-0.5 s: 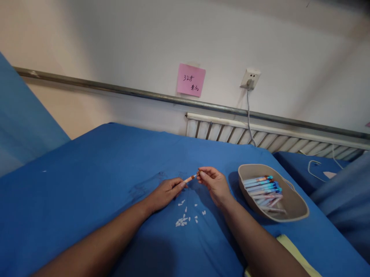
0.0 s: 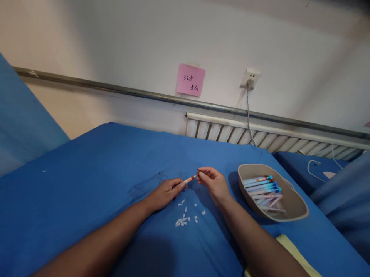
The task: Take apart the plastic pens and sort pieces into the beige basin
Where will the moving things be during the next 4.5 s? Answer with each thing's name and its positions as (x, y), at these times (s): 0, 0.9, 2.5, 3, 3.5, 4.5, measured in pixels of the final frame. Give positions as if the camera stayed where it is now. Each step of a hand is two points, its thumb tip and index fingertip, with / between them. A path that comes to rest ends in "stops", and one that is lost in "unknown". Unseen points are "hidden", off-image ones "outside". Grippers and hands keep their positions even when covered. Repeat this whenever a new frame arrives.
orange and pale blue pen: (187, 180) (187, 180) (265, 169) (263, 170) hidden hidden
left hand: (186, 184)/(188, 190) (186, 183)/(188, 191) (266, 173)/(260, 173) (262, 175)/(257, 173) (199, 173)/(196, 172) (177, 207)/(186, 202)

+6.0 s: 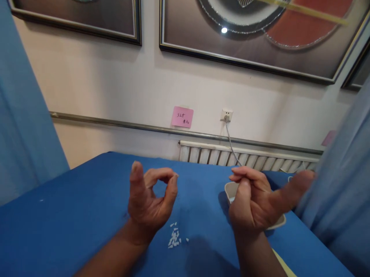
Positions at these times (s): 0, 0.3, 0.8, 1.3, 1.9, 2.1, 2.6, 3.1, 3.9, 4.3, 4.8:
beige plastic basin: (254, 206) (254, 206) (254, 206) (254, 206) (252, 204) (244, 201) (188, 188) (190, 189) (192, 190) (190, 188) (186, 188)
bunch of pastel plastic pens: (254, 206) (254, 206) (254, 206) (254, 206) (249, 205) (241, 203) (187, 190) (181, 198) (179, 206) (178, 206) (173, 215)
left hand: (174, 180)/(135, 161) (172, 166)/(152, 143) (175, 168)/(156, 144) (178, 171)/(163, 147) (181, 201)/(183, 191) (175, 207)/(177, 199) (169, 192)/(173, 194) (170, 195)/(173, 187) (169, 192)/(171, 183) (168, 192)/(171, 186) (165, 191)/(169, 185)
right hand: (245, 180)/(312, 175) (236, 168)/(265, 153) (231, 170)/(255, 152) (222, 170)/(238, 152) (268, 207)/(269, 205) (261, 207)/(259, 206) (208, 195)/(206, 194) (188, 200)/(191, 185) (179, 209)/(188, 199) (179, 213)/(187, 201) (176, 220)/(183, 203)

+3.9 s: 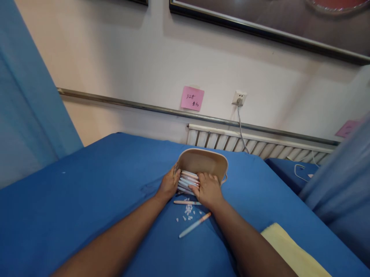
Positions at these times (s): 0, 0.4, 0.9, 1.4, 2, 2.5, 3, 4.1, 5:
beige plastic basin: (202, 169) (200, 168) (196, 168) (194, 164) (186, 155) (211, 165) (257, 184) stops
orange and pale blue pen: (195, 225) (195, 225) (195, 225) (195, 225) (195, 225) (195, 225) (201, 234) (196, 245) hidden
bunch of pastel plastic pens: (190, 182) (188, 182) (185, 190) (183, 195) (186, 199) (196, 208) (192, 198) (191, 212) (189, 211)
left hand: (180, 170)/(180, 162) (179, 170)/(181, 165) (175, 169)/(179, 164) (174, 168)/(175, 156) (167, 162)/(167, 154) (192, 176)/(191, 169) (196, 239)/(212, 201) (189, 191)/(192, 188) (190, 169)/(189, 168)
right hand: (190, 185)/(197, 178) (190, 189)/(196, 179) (188, 194)/(193, 180) (186, 199)/(188, 184) (190, 192)/(191, 181) (232, 177)/(231, 175) (279, 195)/(279, 194) (193, 192)/(192, 190) (199, 170)/(199, 173)

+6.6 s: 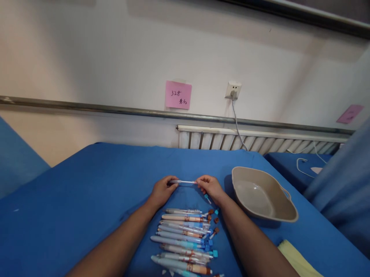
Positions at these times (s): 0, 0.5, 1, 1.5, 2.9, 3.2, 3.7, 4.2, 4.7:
slim pale blue pen: (184, 182) (182, 184) (169, 180) (177, 180) (179, 169) (180, 172) stops
slim grey and white pen: hidden hidden hidden hidden hidden hidden (178, 212) (182, 203) (181, 194)
left hand: (178, 184)/(179, 181) (178, 187)/(180, 185) (170, 183)/(172, 180) (173, 186)/(174, 177) (176, 170)/(178, 169) (173, 170)/(178, 168) (175, 199)/(177, 198) (177, 209)/(180, 203) (176, 195)/(178, 187)
right hand: (197, 180)/(197, 183) (198, 181)/(196, 179) (197, 183)/(197, 184) (197, 184)/(196, 179) (197, 174)/(193, 174) (199, 172)/(196, 170) (186, 213)/(185, 209) (189, 205)/(189, 202) (189, 196)/(186, 195)

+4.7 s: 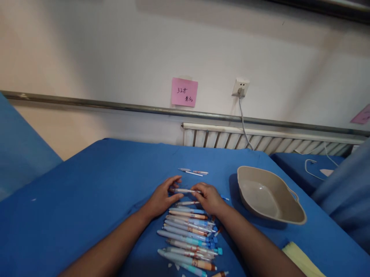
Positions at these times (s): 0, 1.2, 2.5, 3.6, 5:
slim grey and white pen: (186, 191) (181, 185) (182, 182) (183, 177) (183, 177)
slim grey and white pen: (187, 203) (187, 203) (187, 203) (190, 202) (187, 189)
left hand: (181, 191)/(183, 183) (178, 187)/(181, 186) (180, 184)/(184, 176) (185, 199)/(183, 197) (184, 186)/(188, 182)
right hand: (193, 193)/(190, 192) (201, 184)/(199, 183) (203, 186)/(201, 180) (197, 204)/(195, 199) (196, 191)/(194, 191)

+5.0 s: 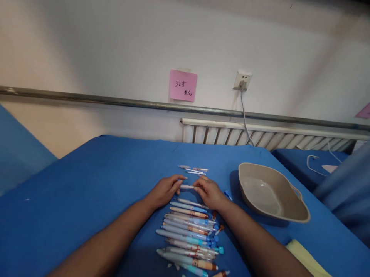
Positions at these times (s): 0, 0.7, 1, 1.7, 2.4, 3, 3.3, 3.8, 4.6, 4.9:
slim grey and white pen: (187, 187) (188, 185) (187, 181) (179, 180) (180, 180) (181, 176) stops
slim pale grey pen: (192, 203) (192, 203) (192, 203) (192, 203) (192, 203) (189, 192) (188, 190) (190, 188) (184, 186) (178, 182)
left hand: (183, 184)/(187, 179) (183, 183)/(187, 178) (177, 176)/(179, 174) (179, 181)/(179, 175) (178, 183)/(180, 178) (185, 191)/(186, 186) (185, 187)/(187, 179) (185, 186)/(189, 181) (182, 187)/(183, 181) (178, 183)/(178, 178)
right hand: (196, 188)/(193, 189) (196, 187)/(194, 188) (201, 184)/(199, 184) (202, 186)/(202, 186) (202, 185)/(198, 184) (196, 195)/(193, 194) (194, 192)/(193, 192) (194, 191)/(194, 190) (200, 188)/(200, 188) (205, 183)/(205, 184)

